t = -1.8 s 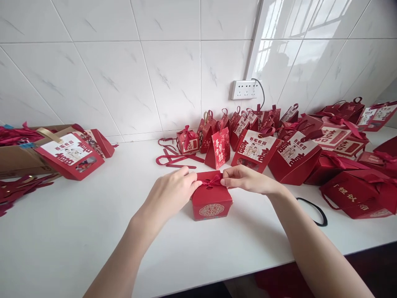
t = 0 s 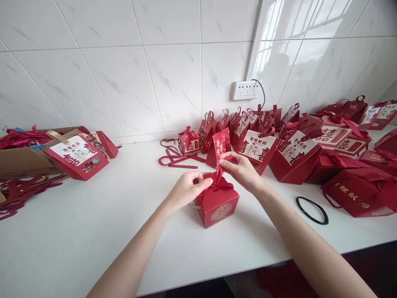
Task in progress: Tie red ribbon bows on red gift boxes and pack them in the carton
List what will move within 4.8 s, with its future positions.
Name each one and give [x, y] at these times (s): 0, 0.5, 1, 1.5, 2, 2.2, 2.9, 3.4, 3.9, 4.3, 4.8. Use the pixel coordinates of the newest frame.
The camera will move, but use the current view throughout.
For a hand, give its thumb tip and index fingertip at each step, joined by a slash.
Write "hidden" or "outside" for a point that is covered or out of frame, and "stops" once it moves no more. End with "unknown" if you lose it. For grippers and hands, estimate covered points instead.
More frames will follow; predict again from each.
red gift box with round gold emblem: [217, 202] [224, 209] [224, 210] [220, 211] [222, 213] [223, 214] [224, 219] [229, 222] [270, 246] hidden hidden
left hand: [212, 179]/[197, 188] [222, 193]/[220, 183] [224, 192]/[224, 179] [197, 173]/[196, 170] [213, 199]/[197, 207] [209, 199]/[195, 208] [195, 199]/[194, 207] [221, 217]/[204, 190] [256, 206]/[266, 214] unknown
right hand: [219, 161]/[220, 161] [214, 173]/[214, 168] [234, 159]/[242, 179] [232, 194]/[247, 210] [236, 194]/[244, 207] [240, 195]/[248, 205] [246, 204]/[249, 221] [268, 216]/[250, 201] [286, 268]/[282, 235] unknown

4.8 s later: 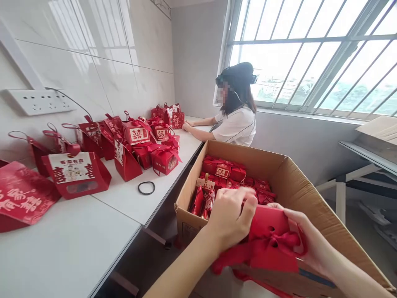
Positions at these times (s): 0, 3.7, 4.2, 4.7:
red hexagonal gift box with ribbon bow: hidden [174, 143] [183, 132] [117, 165]
right hand: [277, 205]/[264, 208] [175, 150]/[177, 138] [186, 143]/[185, 128] [125, 188]/[124, 158]

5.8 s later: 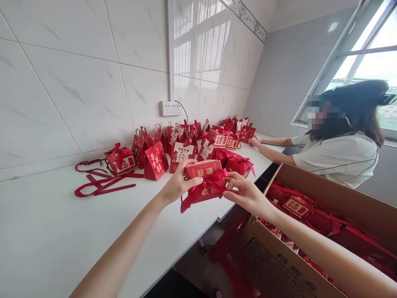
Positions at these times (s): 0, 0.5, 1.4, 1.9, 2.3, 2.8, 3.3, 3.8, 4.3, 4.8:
red hexagonal gift box with ribbon bow: [205, 181] [204, 190] [204, 189] [203, 189] [205, 191] [270, 136] [252, 158] [238, 150] stops
left hand: [202, 176]/[197, 164] [208, 191]/[196, 176] [206, 190]/[195, 177] [205, 189]/[193, 176] [208, 192]/[197, 177] [210, 200]/[209, 187] [229, 208]/[236, 193] [226, 210]/[233, 196] [235, 211]/[233, 199] [236, 211]/[235, 198]
right hand: [222, 191]/[227, 198] [215, 205]/[220, 208] [220, 180]/[221, 188] [217, 183]/[218, 187] [216, 202]/[208, 179] [272, 145]/[284, 133] [252, 158]/[258, 155] [237, 154]/[244, 151] [245, 151]/[248, 148] [236, 170]/[238, 158]

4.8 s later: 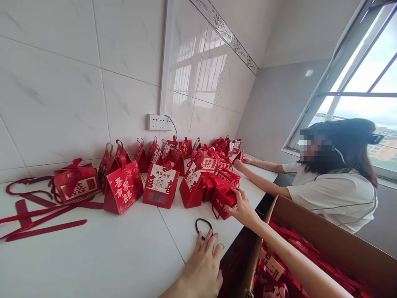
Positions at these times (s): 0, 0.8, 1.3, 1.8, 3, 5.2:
red gift box with double-happiness label: [224, 166] [224, 166] [224, 166] [224, 166] [236, 152] [253, 188]
red gift box with label and long ribbon bow: [207, 161] [207, 161] [207, 161] [207, 161] [207, 161] [216, 157]
right hand: [226, 204]/[230, 189] [241, 184]/[253, 170] unknown

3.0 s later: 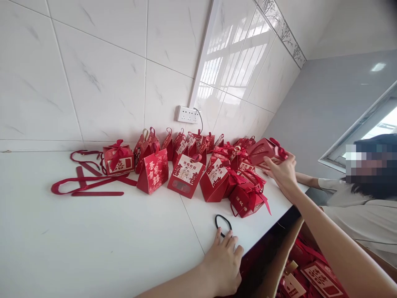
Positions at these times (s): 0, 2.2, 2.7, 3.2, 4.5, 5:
red gift box with double-happiness label: [267, 154] [280, 197] [280, 197] hidden hidden hidden
red gift box with label and long ribbon bow: [230, 156] [240, 156] [243, 156] [257, 157] [95, 213] [114, 221]
right hand: [265, 158]/[281, 152] [240, 158]/[253, 159] unknown

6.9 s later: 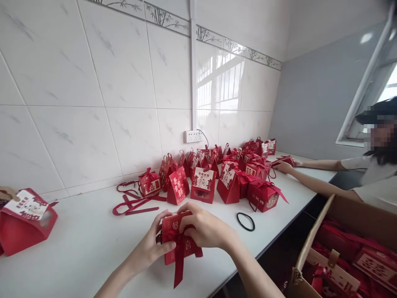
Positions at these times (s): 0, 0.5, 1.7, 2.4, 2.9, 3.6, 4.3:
red gift box with label and long ribbon bow: [180, 237] [176, 225] [187, 229] [188, 229] [193, 222] [195, 225] [192, 227]
left hand: [174, 236]/[169, 212] [177, 221]/[172, 210] [189, 224]/[177, 211] [189, 223]/[176, 211] [194, 217]/[183, 206] [197, 220]/[186, 207] [182, 223]/[181, 224]
right hand: [188, 231]/[180, 238] [185, 223]/[175, 221] [199, 241]/[197, 260] [202, 255]/[205, 267] [201, 215]/[205, 212] [210, 215]/[212, 217] [207, 217]/[213, 231]

